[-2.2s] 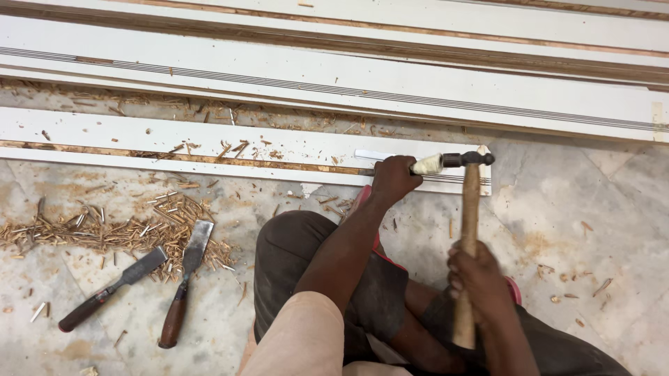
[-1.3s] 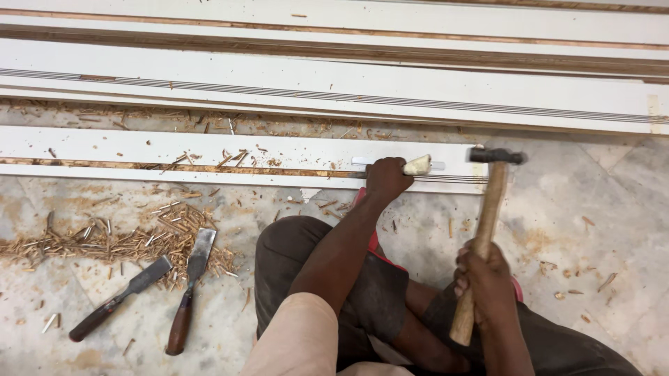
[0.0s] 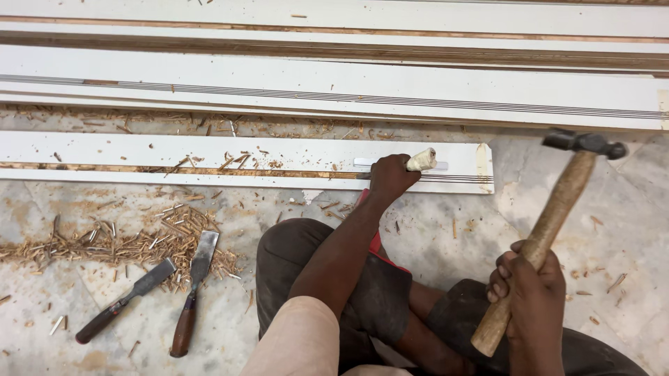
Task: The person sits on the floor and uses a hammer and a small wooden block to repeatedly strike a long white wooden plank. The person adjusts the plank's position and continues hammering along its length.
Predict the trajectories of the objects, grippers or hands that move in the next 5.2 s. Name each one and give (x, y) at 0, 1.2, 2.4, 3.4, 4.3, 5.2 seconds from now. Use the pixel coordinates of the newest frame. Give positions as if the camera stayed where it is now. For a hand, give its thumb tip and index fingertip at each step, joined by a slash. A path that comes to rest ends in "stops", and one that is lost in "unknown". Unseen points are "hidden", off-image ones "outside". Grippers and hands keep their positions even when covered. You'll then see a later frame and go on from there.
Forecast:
ball-peen hammer with wooden handle: (548, 226) (458, 240) (529, 215) (516, 218) (548, 211) (448, 235)
right hand: (511, 256)/(515, 247) (447, 261)/(451, 257) (482, 252)/(490, 244) (473, 252)/(480, 244) (505, 252)/(512, 242) (441, 257)/(444, 249)

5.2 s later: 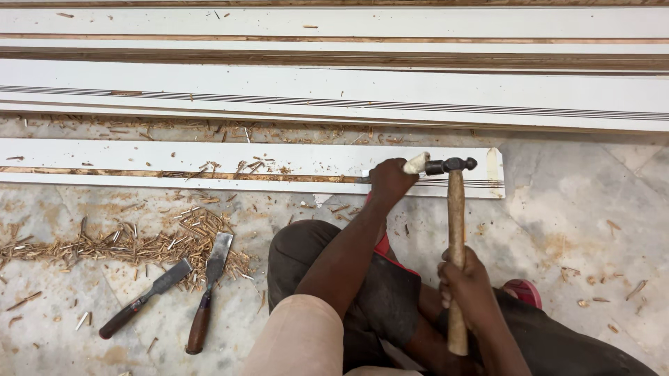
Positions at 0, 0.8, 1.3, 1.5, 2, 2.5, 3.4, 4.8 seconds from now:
ball-peen hammer with wooden handle: (456, 240) (491, 241) (466, 283) (466, 281) (468, 279) (445, 268) stops
chisel with white taped handle: (396, 170) (390, 172) (374, 155) (371, 159) (344, 155) (387, 154) (413, 174) (420, 180)
piece of masking tape: (494, 172) (494, 172) (494, 172) (494, 172) (494, 172) (494, 172) hidden (515, 222)
left hand: (417, 176)/(408, 172) (408, 178)/(400, 171) (398, 159)/(388, 151) (391, 163)/(389, 155) (362, 156)/(358, 143) (403, 154)/(402, 145) (428, 178)/(435, 161) (430, 206)/(446, 161)
right hand: (447, 262)/(451, 254) (471, 264)/(474, 256) (459, 282)/(453, 280) (456, 285)/(452, 280) (458, 284)/(460, 276) (532, 199)/(535, 196) (510, 162)/(508, 157) (544, 223)/(533, 215)

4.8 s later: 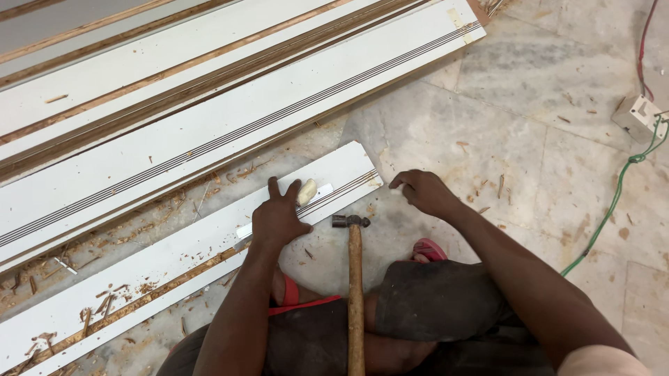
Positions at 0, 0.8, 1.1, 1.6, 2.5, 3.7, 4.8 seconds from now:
chisel with white taped handle: (284, 213) (289, 210) (288, 211) (286, 211) (340, 214) (275, 201) (241, 217)
piece of masking tape: (391, 188) (379, 178) (377, 178) (388, 166) (380, 220) hidden (417, 146)
left hand: (309, 233)/(297, 180) (312, 230)/(303, 178) (313, 230)/(303, 178) (312, 230)/(301, 178) (367, 216)/(359, 209) (293, 198)/(292, 190) (257, 219)/(261, 203)
right hand: (408, 189)/(397, 186) (378, 184)/(380, 177) (378, 183)/(379, 178) (391, 171)/(388, 163) (393, 218)/(390, 206) (383, 210)/(388, 210) (317, 210)/(313, 195)

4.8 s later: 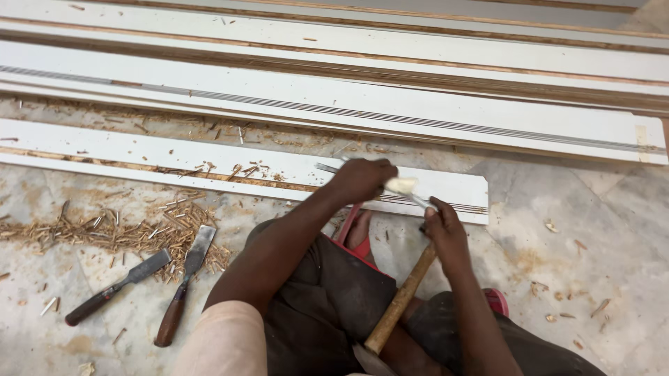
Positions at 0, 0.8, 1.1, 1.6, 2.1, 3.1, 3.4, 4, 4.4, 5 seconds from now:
chisel with white taped handle: (371, 179) (361, 152) (376, 170) (249, 165) (290, 152) (132, 178) (259, 168) (334, 175) (261, 176) (225, 167)
short silver-white metal strip: (410, 194) (402, 190) (416, 207) (419, 211) (396, 195) (357, 184) (336, 164) (375, 180) (353, 176) (331, 180)
left hand: (380, 188)/(391, 179) (377, 157)/(377, 145) (391, 184)/(388, 177) (268, 173)/(267, 168) (305, 163)/(305, 154) (147, 180)/(142, 180) (273, 172)/(276, 171) (348, 180)/(346, 182) (281, 181)/(279, 184) (244, 171)/(246, 171)
right hand: (428, 211)/(429, 200) (420, 195)/(424, 192) (439, 217)/(441, 213) (444, 222)/(443, 218) (422, 209)/(423, 205) (385, 192)/(385, 188) (365, 171)/(366, 167) (405, 190)/(405, 188) (382, 181)/(381, 178) (356, 185)/(355, 182)

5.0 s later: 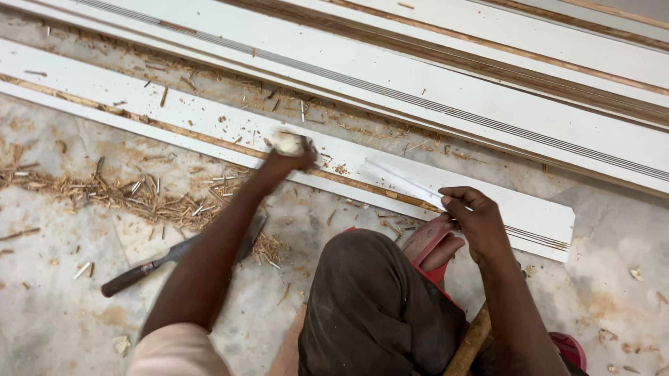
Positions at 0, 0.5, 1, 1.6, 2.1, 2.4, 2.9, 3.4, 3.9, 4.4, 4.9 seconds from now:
chisel with white taped handle: (290, 149) (343, 164) (173, 142) (307, 200) (318, 158) (329, 148) (289, 120) (303, 201) (254, 189) (309, 214) (282, 204)
short silver-white metal strip: (410, 184) (434, 185) (369, 193) (365, 189) (404, 148) (440, 159) (380, 196) (392, 199) (381, 203) (378, 193) (355, 188)
left hand: (311, 157)/(311, 155) (360, 168)/(356, 172) (192, 143)/(186, 137) (321, 212)/(334, 178) (338, 162)/(332, 161) (349, 146)/(337, 145) (310, 125)/(301, 118) (315, 215)/(341, 177) (266, 195)/(274, 156) (320, 220)/(344, 182) (295, 209)/(313, 172)
right hand: (446, 200)/(442, 194) (475, 204)/(470, 198) (401, 200)/(398, 197) (397, 198)/(401, 194) (438, 178)/(437, 178) (462, 192)/(458, 194) (422, 196)/(424, 195) (435, 203)/(437, 202) (416, 217)/(412, 201) (404, 210)/(406, 197) (394, 214)/(383, 199)

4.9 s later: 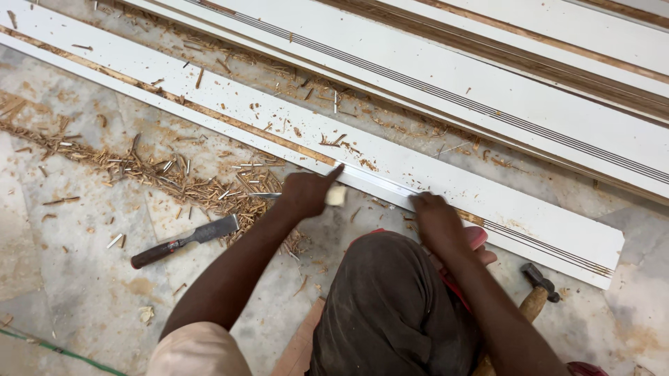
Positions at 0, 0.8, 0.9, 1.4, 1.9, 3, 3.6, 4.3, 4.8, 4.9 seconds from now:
ball-peen hammer with wooden handle: (522, 316) (505, 344) (502, 344) (505, 323) (505, 323) (505, 323) (505, 323) (495, 315) (540, 303) (553, 294)
chisel with white taped handle: (307, 195) (318, 202) (321, 204) (267, 185) (317, 211) (298, 200) (352, 190) (368, 160) stops
short silver-white metal strip: (384, 185) (399, 190) (399, 190) (399, 190) (364, 175) (363, 177) (427, 197) stops
left hand: (320, 202)/(341, 165) (330, 207)/(349, 167) (331, 209)/(349, 168) (280, 189)/(298, 152) (333, 215)/(353, 175) (309, 199)/(328, 165) (374, 205)/(373, 172) (380, 168)/(379, 149) (381, 172)/(379, 158) (382, 167)/(377, 153)
right hand: (423, 216)/(413, 199) (523, 308)/(536, 294) (514, 303)/(529, 292) (516, 279)/(529, 267) (403, 207)/(397, 193) (406, 210)/(396, 193) (496, 225)/(510, 211) (495, 312)/(486, 304) (508, 315)/(508, 303) (525, 304)/(521, 292)

